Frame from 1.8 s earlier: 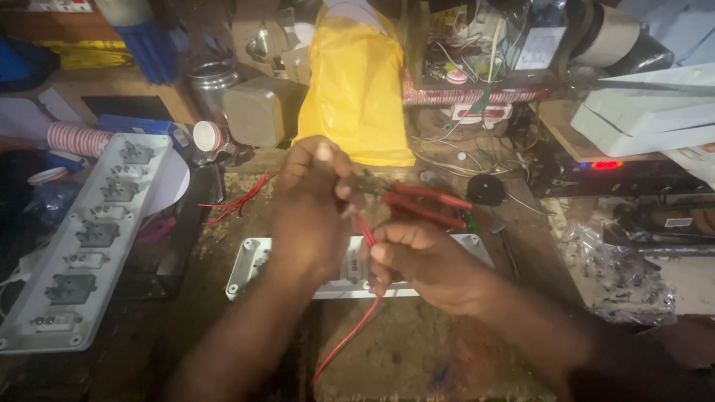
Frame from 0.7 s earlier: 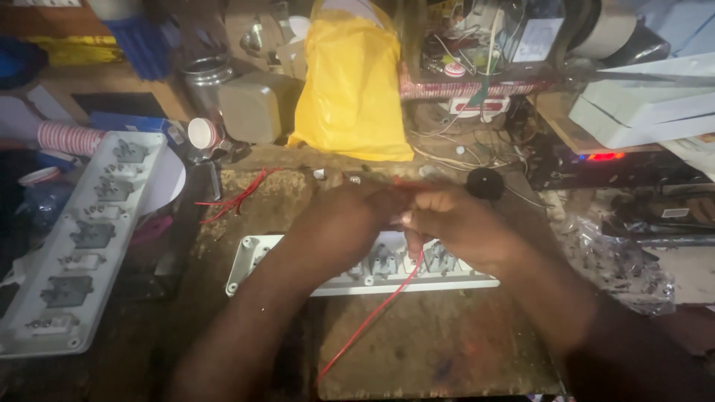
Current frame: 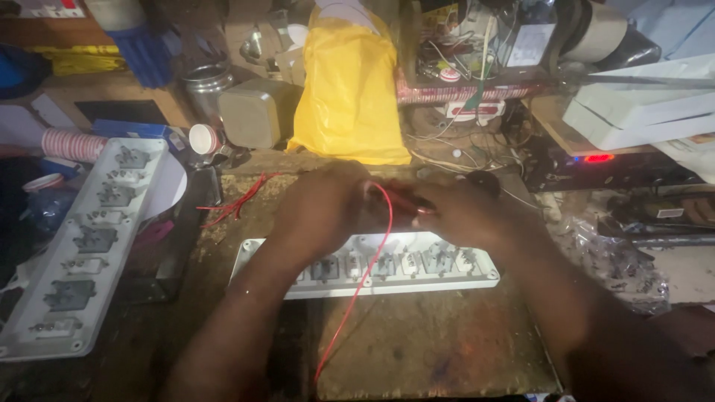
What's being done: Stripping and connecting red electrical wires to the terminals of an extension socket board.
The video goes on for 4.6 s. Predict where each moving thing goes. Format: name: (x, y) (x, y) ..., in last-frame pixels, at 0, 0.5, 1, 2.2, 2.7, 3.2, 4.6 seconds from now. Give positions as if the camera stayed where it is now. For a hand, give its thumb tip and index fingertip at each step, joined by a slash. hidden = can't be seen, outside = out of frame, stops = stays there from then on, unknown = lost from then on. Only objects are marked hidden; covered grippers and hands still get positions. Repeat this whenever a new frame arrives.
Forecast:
red-handled pliers: (407, 198) (394, 178) (333, 230) (349, 197) (364, 189) (384, 162) (416, 191)
red wire: (366, 274) (355, 267) (313, 265) (331, 267) (340, 270) (315, 279) (351, 277)
left hand: (363, 194)/(362, 190) (329, 182)/(326, 193) (269, 151)/(269, 161) (312, 152)/(321, 155) (330, 154)/(340, 159) (322, 150)/(329, 152) (388, 176)/(399, 187)
right hand: (417, 220)/(398, 185) (415, 193)/(399, 178) (392, 259)/(347, 215) (381, 240)/(360, 194) (386, 231)/(375, 197) (408, 213)/(388, 168) (372, 255)/(366, 259)

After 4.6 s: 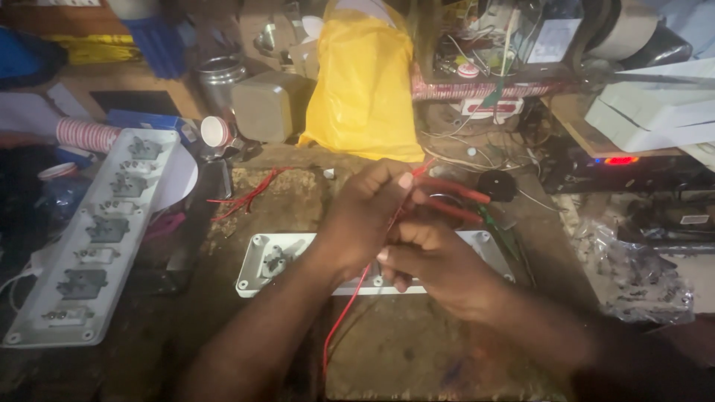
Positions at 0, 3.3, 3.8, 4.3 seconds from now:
red wire: (363, 277) hidden hidden (326, 215)
left hand: (403, 177)/(415, 188) (319, 202)/(318, 190) (327, 180)/(315, 179) (438, 212)/(437, 212)

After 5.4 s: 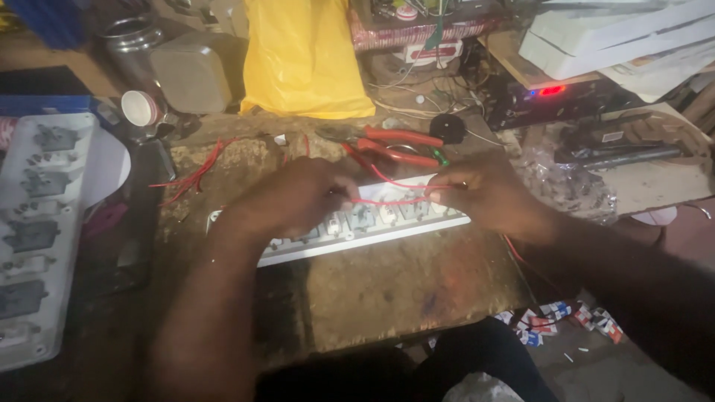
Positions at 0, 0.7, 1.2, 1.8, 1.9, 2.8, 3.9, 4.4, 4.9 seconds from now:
long red wire: (508, 240) (510, 245) (511, 247) (509, 245) (507, 243) (407, 193) (413, 198) (415, 195) (419, 195)
short red wire piece: (391, 202) (393, 220) (393, 222) (398, 224) (397, 224) (387, 231) (388, 232) (393, 231) (395, 231)
left hand: (347, 205)/(352, 202) (350, 212)/(357, 213) (351, 206)/(356, 208) (358, 207)/(364, 205) (360, 207)/(367, 206) (365, 201)/(368, 204) (353, 210)/(381, 195) (361, 208)/(370, 197) (361, 213)/(357, 219)
right hand: (435, 195)/(432, 187) (432, 197)/(429, 189) (429, 197)/(425, 187) (427, 194)/(421, 186) (425, 194)/(420, 185) (431, 202)/(421, 195) (431, 206)/(424, 201) (434, 202)/(425, 196) (439, 203)/(427, 195)

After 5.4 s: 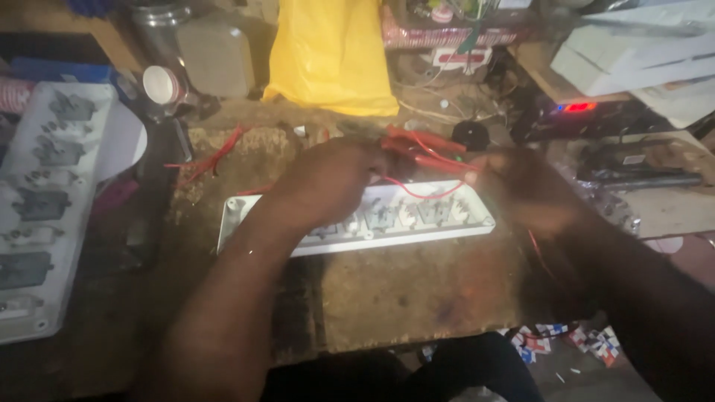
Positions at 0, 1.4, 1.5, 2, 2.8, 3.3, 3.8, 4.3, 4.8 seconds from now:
long red wire: (533, 240) (428, 241) (426, 242) (421, 244) (414, 242) (415, 242) (418, 240) (420, 242) (429, 237)
short red wire piece: (425, 197) (371, 135) (371, 135) (367, 137) (367, 138) (356, 141) (354, 141) (355, 141) (356, 154)
left hand: (366, 178)/(400, 171) (355, 91)/(369, 95) (354, 92)/(367, 93) (355, 92)/(368, 101) (354, 95)/(369, 108) (347, 85)/(365, 93) (345, 82)/(364, 82) (343, 84)/(365, 92) (314, 76)/(323, 81)
right hand: (473, 179)/(476, 191) (389, 142)/(381, 129) (388, 144)/(381, 130) (379, 153)/(372, 140) (376, 158)/(369, 175) (368, 169)/(366, 183) (371, 163)/(358, 178) (372, 163)/(359, 176) (365, 176)/(367, 198)

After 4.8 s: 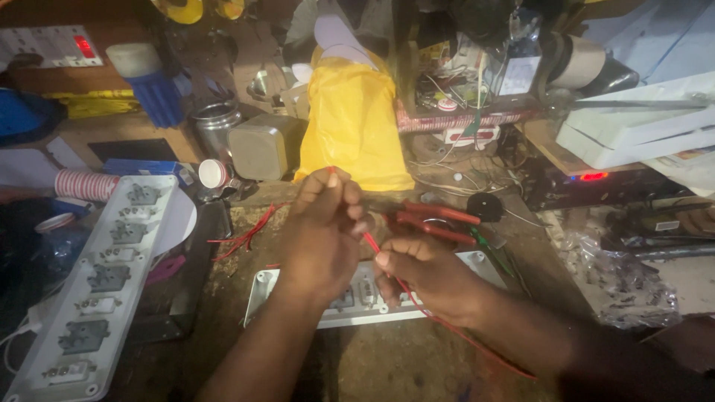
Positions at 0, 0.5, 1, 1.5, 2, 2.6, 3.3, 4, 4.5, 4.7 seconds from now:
red-handled pliers: (425, 216) (425, 216) (425, 216) (425, 216) (425, 216) (425, 216) (404, 216) (404, 176) (310, 267) (295, 278)
long red wire: (441, 322) (467, 334) (469, 326) (431, 319) (430, 322) (464, 332) (421, 287) (367, 247) (300, 216) (415, 279)
short red wire piece: (370, 240) (364, 245) (361, 242) (364, 245) (365, 242) (363, 242) (316, 220) (304, 211) (264, 214) (266, 208)
left hand: (332, 178)/(339, 182) (319, 178)/(327, 184) (305, 173)/(311, 175) (308, 175)/(318, 177) (315, 174)/(325, 181) (310, 173)/(323, 182) (252, 165)/(263, 165) (242, 163)/(250, 164) (168, 166)/(185, 163) (163, 161)/(172, 160)
right hand: (379, 259)/(382, 279) (377, 267)/(382, 285) (378, 264)/(367, 273) (379, 247)/(371, 261) (375, 255)/(366, 251) (373, 256)/(376, 279) (426, 239)/(407, 212) (415, 204)/(402, 179) (365, 304)/(333, 253) (362, 320)/(328, 275)

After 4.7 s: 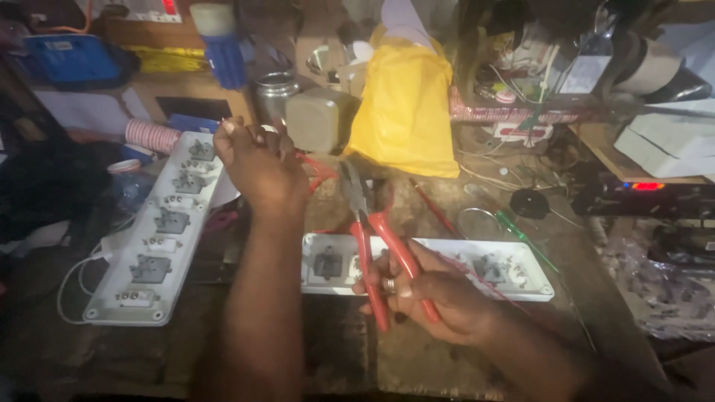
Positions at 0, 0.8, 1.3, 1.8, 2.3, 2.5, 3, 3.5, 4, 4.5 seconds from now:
red-handled pliers: (370, 229) (354, 225) (361, 213) (370, 204) (374, 201) (375, 201) (377, 202) (379, 199) (391, 197) (463, 149)
long red wire: (452, 264) (382, 207) (423, 201) (429, 194) (431, 193) (432, 194) (433, 198) (426, 197) (426, 197) hidden
short red wire piece: (316, 179) (313, 189) (318, 163) (327, 164) (331, 167) (332, 167) (331, 167) (332, 169) (327, 178) (344, 167)
left hand: (231, 123)/(239, 123) (217, 126)/(229, 125) (224, 125)/(233, 122) (240, 119)/(252, 124) (249, 119)/(262, 122) (250, 119)/(264, 124) (248, 119)/(261, 125) (261, 121)/(270, 126) (271, 128)/(271, 128) (315, 124)/(325, 126)
right hand: (404, 290)/(371, 247) (400, 280)/(354, 221) (406, 272)/(360, 211) (402, 268)/(362, 213) (398, 258)/(368, 213) (399, 262)/(367, 213) (399, 262)/(370, 213) (391, 245)/(376, 216) (413, 236)/(387, 190) (447, 196)/(447, 151)

